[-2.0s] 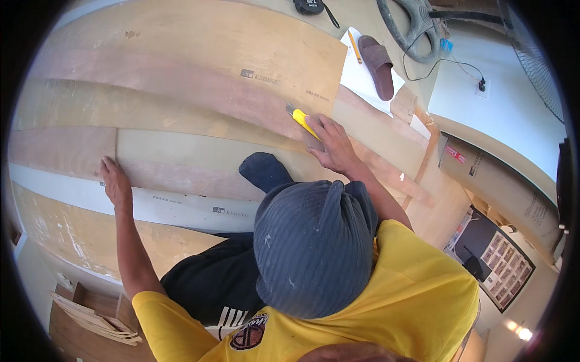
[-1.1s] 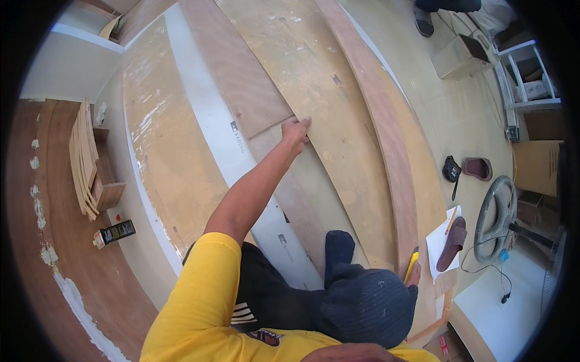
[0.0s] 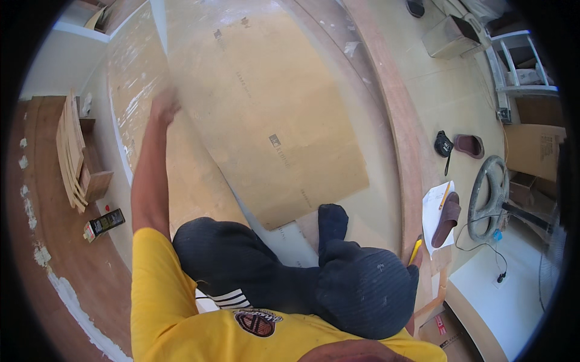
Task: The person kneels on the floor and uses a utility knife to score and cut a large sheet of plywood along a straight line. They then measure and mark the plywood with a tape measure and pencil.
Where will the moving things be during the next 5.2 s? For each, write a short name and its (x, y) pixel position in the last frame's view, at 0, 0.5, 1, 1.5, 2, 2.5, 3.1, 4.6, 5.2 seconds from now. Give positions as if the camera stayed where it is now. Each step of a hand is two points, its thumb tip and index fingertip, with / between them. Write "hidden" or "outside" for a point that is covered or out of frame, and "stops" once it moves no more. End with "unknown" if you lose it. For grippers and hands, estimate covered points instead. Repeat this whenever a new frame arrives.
large tan plywood veneer sheet: (258, 109) (272, 129) (204, 124) (194, 146) (206, 147) (211, 143) (173, 137) (210, 84) (230, 108)
yellow utility knife: (415, 251) (401, 243) hidden hidden hidden hidden hidden (401, 251) (401, 251)
left hand: (175, 88)/(179, 90) (247, 184)/(246, 183) (164, 192)/(168, 187) (152, 205)/(147, 203) (255, 224)/(245, 212) (259, 233)/(240, 221) (244, 249)/(220, 233) (214, 260)/(198, 251) (229, 224)/(234, 227)
right hand: (402, 261)/(421, 247) (393, 240)/(409, 228) (276, 178)/(287, 165) (315, 193)/(314, 182) (253, 116)/(256, 107) (225, 97)/(237, 93) (195, 100)/(195, 102) (186, 219)/(189, 222) (276, 171)/(274, 167)

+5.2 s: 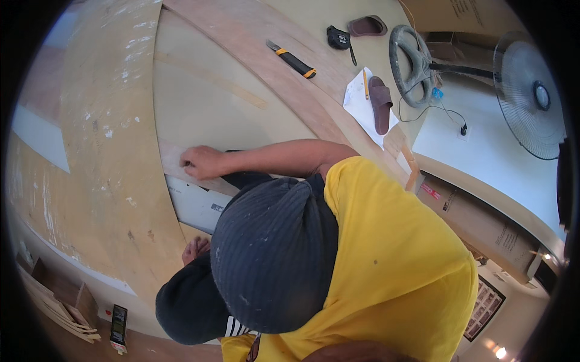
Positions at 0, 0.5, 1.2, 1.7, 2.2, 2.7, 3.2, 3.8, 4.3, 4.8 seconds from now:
large tan plywood veneer sheet: (113, 145) (111, 148) (111, 148) (109, 154) (118, 165) (135, 213) (116, 167) (115, 180) (107, 150) (112, 179)
black tape measure with green blade: (338, 38) (338, 38) (338, 38) (336, 39) (339, 35) (342, 22) (349, 73) (350, 134) (252, 138) (259, 145)
left hand: (191, 241)/(198, 237) (137, 244)/(141, 236) (135, 225)/(126, 215) (188, 228)/(164, 214) (183, 215)/(171, 201) (179, 224)/(168, 210) (173, 225)/(150, 215) (176, 210)/(147, 202) (162, 218)/(148, 200) (169, 264)/(156, 255)
right hand: (188, 170)/(185, 167) (344, 95)/(356, 99) (327, 70)/(330, 76) (338, 50)/(342, 32) (335, 42)/(347, 27) (342, 9)/(343, 10) (368, 55)/(337, 52) (351, 113)/(337, 119) (249, 145)/(249, 131) (353, 71)/(361, 61)

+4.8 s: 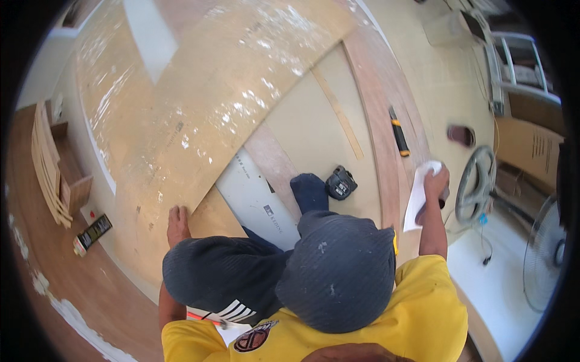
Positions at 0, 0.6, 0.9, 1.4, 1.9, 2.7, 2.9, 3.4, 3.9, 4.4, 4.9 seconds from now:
large tan plywood veneer sheet: (195, 122) (210, 133) (213, 132) (214, 124) (158, 133) (157, 156) (164, 148) (212, 116) (208, 139) (209, 130) (209, 130)
black tape measure with green blade: (341, 184) (341, 184) (341, 184) (341, 184) (341, 184) (341, 184) (341, 184) (341, 184) (334, 186) (246, 167) (238, 185)
yellow pencil: (437, 170) (437, 165) (366, 182) (345, 78) (201, 229) (207, 226) (209, 216) (328, 95) (334, 189) (249, 152) (257, 153)
left hand: (186, 224)/(181, 208) (187, 245)/(171, 229) (195, 233)/(181, 218) (215, 177)/(208, 158) (87, 161)/(121, 133) (105, 191)/(114, 181) (108, 175)/(117, 167) (149, 159)/(159, 149) (214, 198)/(207, 189) (229, 158)/(247, 145) (244, 181)/(240, 164)
right hand: (431, 169)/(441, 163) (433, 174)/(437, 171) (364, 188)/(365, 174) (328, 78)/(335, 82) (208, 201)/(179, 201) (210, 212)/(189, 206) (213, 202)/(192, 193) (310, 107)/(317, 99) (336, 204)/(334, 173) (245, 177)/(253, 151) (253, 164)/(258, 163)

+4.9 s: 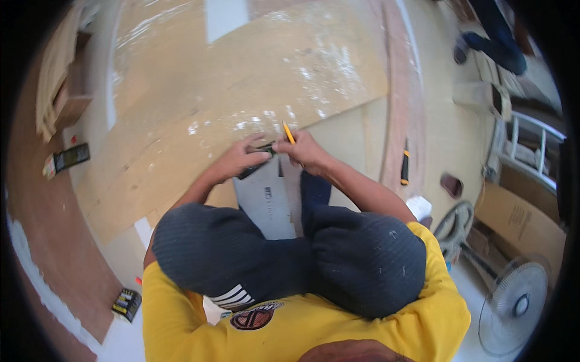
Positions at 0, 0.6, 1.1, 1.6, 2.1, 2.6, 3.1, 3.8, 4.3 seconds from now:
large tan plywood veneer sheet: (231, 91) (231, 91) (231, 91) (235, 94) (252, 100) (244, 109) (244, 113) (251, 106) (244, 95)
black tape measure with green blade: (256, 157) (181, 187) (186, 175) (191, 177) (207, 180) (213, 181) (209, 184) (203, 182) (235, 177)
yellow pencil: (289, 133) (388, 78) (387, 106) (381, 108) (419, 106) (420, 112) (425, 109) (449, 102) hidden
left hand: (265, 156)/(261, 139) (185, 183)/(185, 178) (191, 171)/(191, 168) (191, 175)/(193, 178) (211, 176)/(211, 178) (216, 173)/(211, 176) (219, 170)/(208, 177) (216, 164)/(204, 172) (224, 167)/(212, 177)
right hand: (278, 142)/(281, 143) (372, 79)/(386, 81) (370, 94)/(375, 103) (397, 85)/(392, 86) (405, 97)/(409, 96) (408, 107)/(410, 104) (409, 103)/(410, 104) (433, 97)/(435, 100) (447, 88)/(451, 88)

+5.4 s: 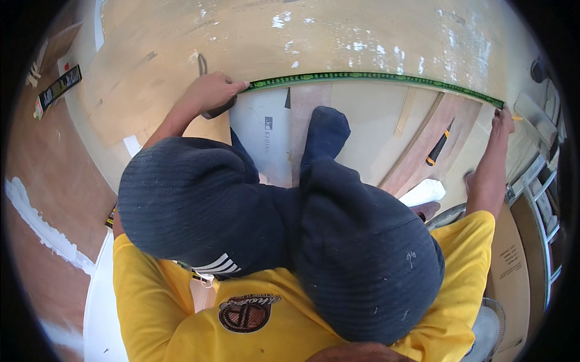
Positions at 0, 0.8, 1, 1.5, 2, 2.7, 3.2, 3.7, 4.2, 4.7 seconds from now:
large tan plywood veneer sheet: (290, 36) (283, 44) (285, 48) (288, 46) (311, 24) (295, 55) stops
black tape measure with green blade: (218, 105) (220, 116) (231, 119) (260, 112) (272, 111) (267, 136) (274, 136) stops
yellow pencil: (516, 118) (526, 130) (523, 127) (522, 123) (512, 123) (512, 126) stops
left hand: (246, 85)/(228, 94) (234, 91)/(231, 95) (236, 93)/(236, 88) (264, 97)/(263, 93) (282, 105)/(282, 93) (306, 100)/(288, 107) (308, 93)/(291, 101) (303, 94)/(291, 102) (300, 93)/(285, 99) (302, 95)/(287, 100)
right hand: (503, 101)/(504, 107) (514, 113)/(514, 122) (512, 110)/(513, 120) (511, 106)/(512, 115) (503, 106)/(501, 109) (502, 111)/(503, 117) (502, 113)/(505, 120) stops

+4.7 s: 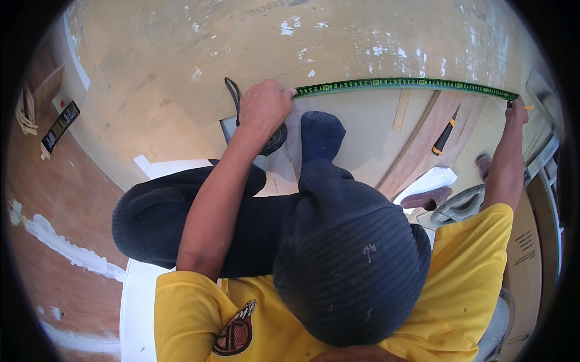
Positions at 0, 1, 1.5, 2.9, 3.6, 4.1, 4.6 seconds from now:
large tan plywood veneer sheet: (281, 47) (276, 32) stops
black tape measure with green blade: (274, 138) (276, 132) (261, 126) (281, 123) stops
yellow pencil: (528, 109) (319, 83) (306, 99) (332, 78) (333, 82) stops
left hand: (290, 93)/(276, 101) (295, 93)/(279, 95) (290, 86)/(278, 80) (297, 86)/(281, 84) stops
right hand: (516, 92)/(518, 101) (327, 107)/(309, 71) (305, 88)/(288, 75) (313, 79)/(320, 76) stops

